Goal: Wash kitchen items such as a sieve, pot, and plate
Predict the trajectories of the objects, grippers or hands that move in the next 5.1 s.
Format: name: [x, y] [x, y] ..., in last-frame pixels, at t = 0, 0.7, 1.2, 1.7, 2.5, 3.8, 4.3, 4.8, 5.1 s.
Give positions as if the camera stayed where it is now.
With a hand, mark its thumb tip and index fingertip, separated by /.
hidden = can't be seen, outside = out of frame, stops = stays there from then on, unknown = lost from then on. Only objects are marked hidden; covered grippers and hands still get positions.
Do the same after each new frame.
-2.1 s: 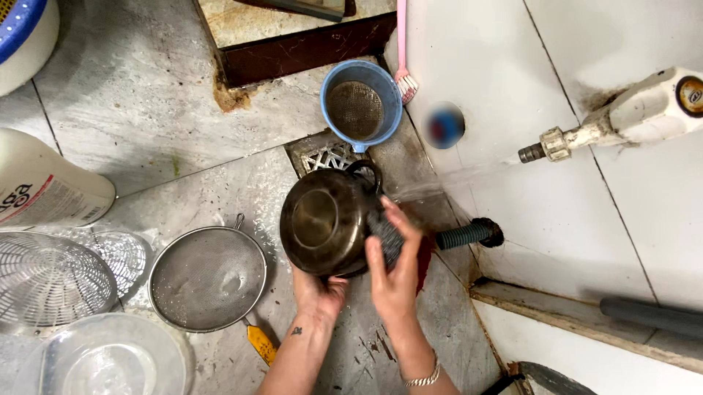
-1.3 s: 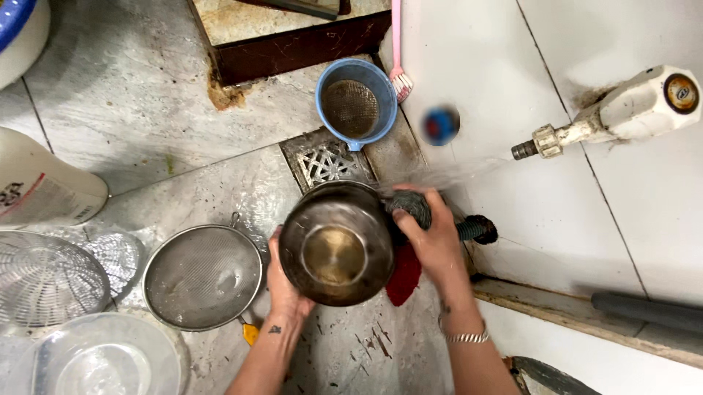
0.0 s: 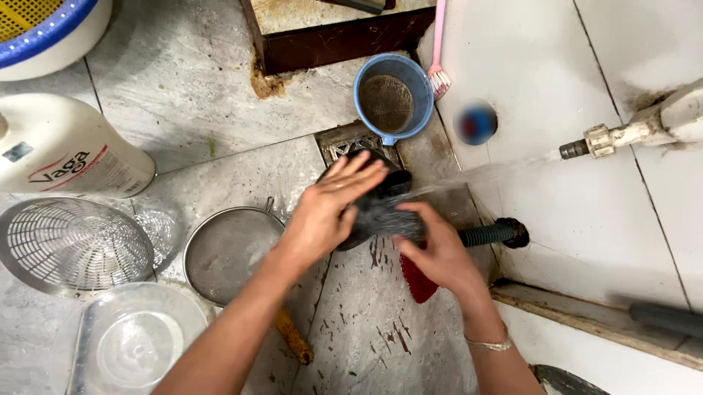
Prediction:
small dark metal pot: [368, 197] [379, 193] [378, 189] [385, 250] [398, 256] [376, 224] [367, 226] [300, 144] [300, 144]
steel wool scourer: [398, 224] [390, 215] [389, 213] [360, 255] [380, 227] [372, 246] [381, 267] [378, 232] [442, 256]
mesh sieve with yellow handle: [235, 256] [235, 256] [235, 256] [235, 256] [235, 256] [235, 256] [240, 256] [284, 242] [372, 234]
left hand: [349, 210]/[388, 175] [390, 186]/[423, 180] [380, 183]/[422, 178] [358, 210]/[349, 196] [349, 231]/[366, 219] [323, 197]/[332, 182] [298, 315]/[274, 319] [277, 324]/[297, 320] [343, 289]/[347, 293]
right hand: [392, 244]/[396, 209] [386, 221]/[395, 210] [377, 221]/[380, 206] [347, 261]/[349, 240] [372, 219]/[385, 218] [364, 265]/[363, 248] [379, 265]/[382, 254] [391, 225]/[387, 216] [459, 248]/[447, 239]

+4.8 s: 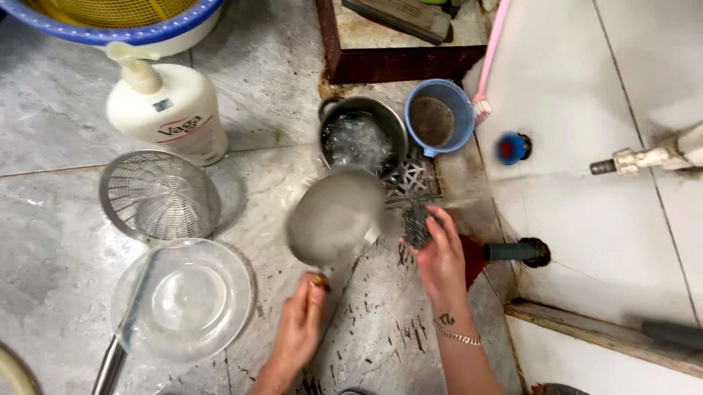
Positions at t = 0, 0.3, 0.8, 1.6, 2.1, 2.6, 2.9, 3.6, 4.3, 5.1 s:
steel wool scourer: [415, 224] [471, 257] [408, 227] [410, 229] [429, 232] [427, 218] [403, 226] [397, 237] [410, 236] [360, 263]
mesh sieve with yellow handle: [335, 217] [407, 227] [419, 201] [421, 206] [431, 215] [422, 210] [421, 206] [411, 229] [380, 225] [343, 214]
red mesh scrubbing cloth: [471, 259] [471, 259] [471, 259] [471, 259] [471, 259] [471, 259] [471, 259] [471, 259] [471, 259] [466, 197]
left hand: [317, 289]/[331, 293] [373, 274]/[375, 281] [389, 245]/[385, 250] [392, 246]/[386, 246] [398, 253]/[389, 253] [392, 248]/[387, 251] [392, 242]/[391, 242] [381, 248]/[374, 261] [358, 252]/[352, 276] [449, 185]/[446, 174]
right hand: [428, 219]/[424, 211] [486, 251]/[474, 243] [390, 224]/[398, 218] [393, 224]/[396, 221] [424, 239]/[424, 236] [434, 228]/[428, 218] [401, 227]/[400, 224] [379, 241]/[383, 234] [401, 238]/[398, 224] [490, 158]/[473, 181]

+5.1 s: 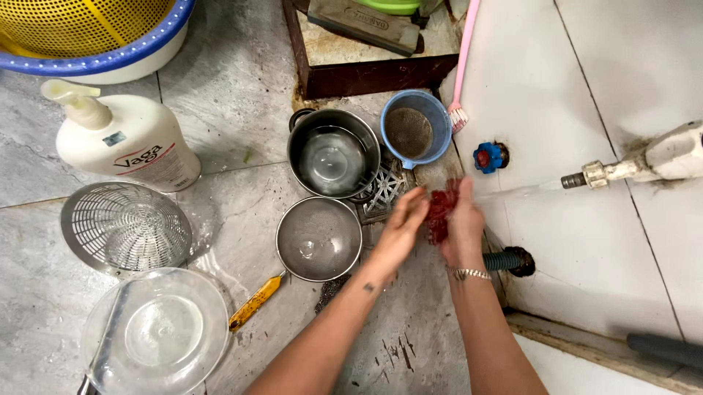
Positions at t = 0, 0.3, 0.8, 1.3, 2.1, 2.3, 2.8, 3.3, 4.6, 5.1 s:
red mesh scrubbing cloth: [442, 214] [440, 202] [441, 200] [441, 198] [444, 211] [432, 205] [437, 200] [445, 186] [429, 206] [446, 223]
left hand: [424, 202]/[422, 189] [444, 199]/[444, 185] [450, 188]/[457, 192] [459, 201]/[449, 190] [434, 193]/[440, 209] [422, 202]/[419, 203] [415, 178]/[444, 174] [448, 153]/[452, 175] [440, 186]/[433, 178] [462, 174]/[451, 210]
right hand: [464, 172]/[451, 193] [449, 170]/[457, 150] [499, 184]/[485, 159] [500, 173]/[480, 162] [438, 182]/[429, 202] [451, 197]/[449, 180] [442, 201]/[452, 161] [443, 187]/[439, 174] [454, 183]/[459, 168] [478, 188]/[452, 173]

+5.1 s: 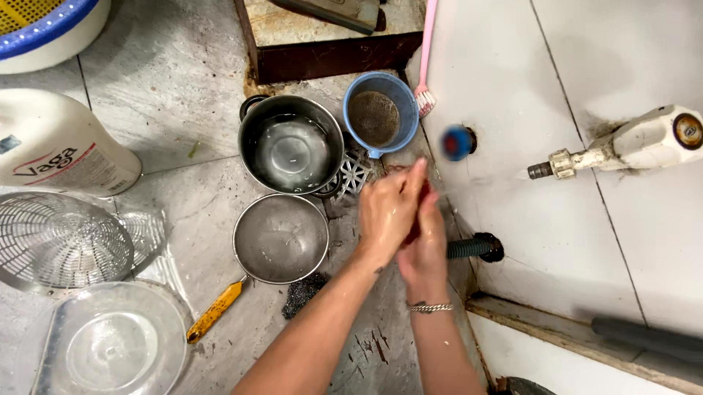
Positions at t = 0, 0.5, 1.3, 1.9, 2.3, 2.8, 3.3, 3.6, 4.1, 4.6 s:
red mesh scrubbing cloth: [415, 219] [417, 189] [422, 190] [412, 243] [376, 303] stops
long-handled wire skimmer: [59, 242] [59, 242] [59, 242] [59, 242] [74, 242] [289, 234] [420, 142] [426, 138] [414, 34] [404, 41]
left hand: [431, 166]/[421, 204] [420, 193]/[416, 189] [329, 225]/[343, 220] [212, 237]/[223, 238] [76, 277]/[8, 288] [218, 249]/[227, 220] [402, 189]/[405, 183] [413, 178]/[438, 206] [429, 189]/[451, 220] [412, 140]/[417, 163]
right hand: [447, 182]/[421, 165] [422, 184]/[417, 176] [425, 180]/[424, 182] [389, 232]/[400, 221] [357, 281]/[366, 265] [376, 282]/[368, 254] [414, 260]/[405, 285] [409, 255]/[400, 286] [431, 211]/[404, 250] [404, 236]/[376, 257]

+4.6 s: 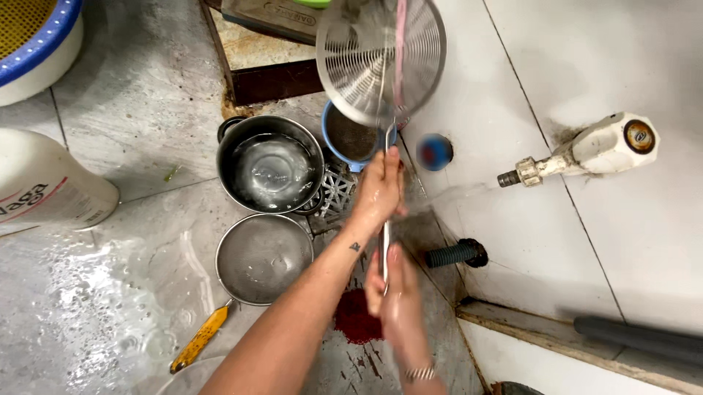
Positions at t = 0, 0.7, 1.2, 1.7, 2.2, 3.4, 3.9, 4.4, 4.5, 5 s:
red mesh scrubbing cloth: [358, 316] [358, 316] [358, 316] [358, 316] [358, 316] [358, 316] [358, 316] [358, 316] [358, 316] [389, 301]
long-handled wire skimmer: [380, 57] [387, 152] [422, 235] [439, 261] [398, 230] [399, 204] [412, 223] [371, 224] [367, 214] [357, 226]
left hand: [394, 151]/[401, 173] [418, 201]/[427, 196] [393, 232]/[410, 233] [422, 243]/[417, 209] [369, 185]/[375, 190] [397, 243]/[373, 177] [389, 229]/[371, 220] [337, 214]/[340, 195] [316, 216]/[323, 200] outside
right hand: [392, 246]/[367, 269] [393, 325]/[400, 317] [418, 382]/[435, 370] [434, 376]/[437, 373] [422, 356]/[422, 350] [450, 362]/[458, 334] unknown

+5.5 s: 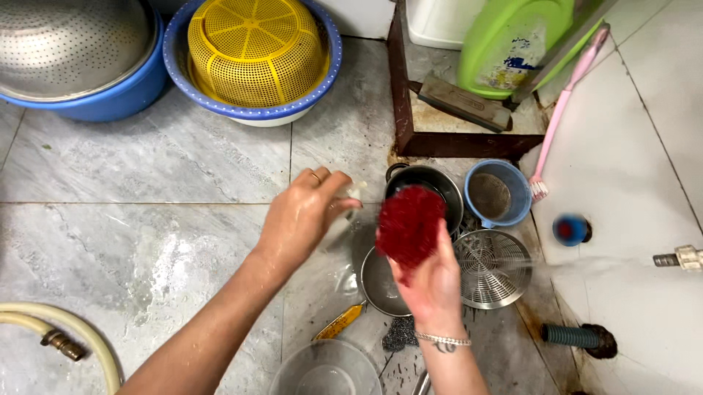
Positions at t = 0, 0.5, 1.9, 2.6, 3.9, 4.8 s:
red mesh scrubbing cloth: [411, 226] [386, 212] [385, 234] [390, 230] [538, 254] [670, 364]
clear plastic plate: [326, 379] [326, 379] [326, 379] [326, 379] [336, 382] [468, 328]
white pump soap bottle: [338, 219] [337, 228] [338, 238] [342, 239] [346, 222] [346, 222]
left hand: [359, 208]/[348, 192] [367, 206]/[367, 198] [372, 153]/[372, 169] [376, 152]/[375, 165] [328, 376]/[338, 370] [456, 303]/[463, 287]
right hand: [443, 222]/[423, 209] [422, 198]/[393, 186] [424, 218]/[395, 208] [434, 213]/[399, 202] [554, 241]/[539, 244] [637, 337]/[627, 335]

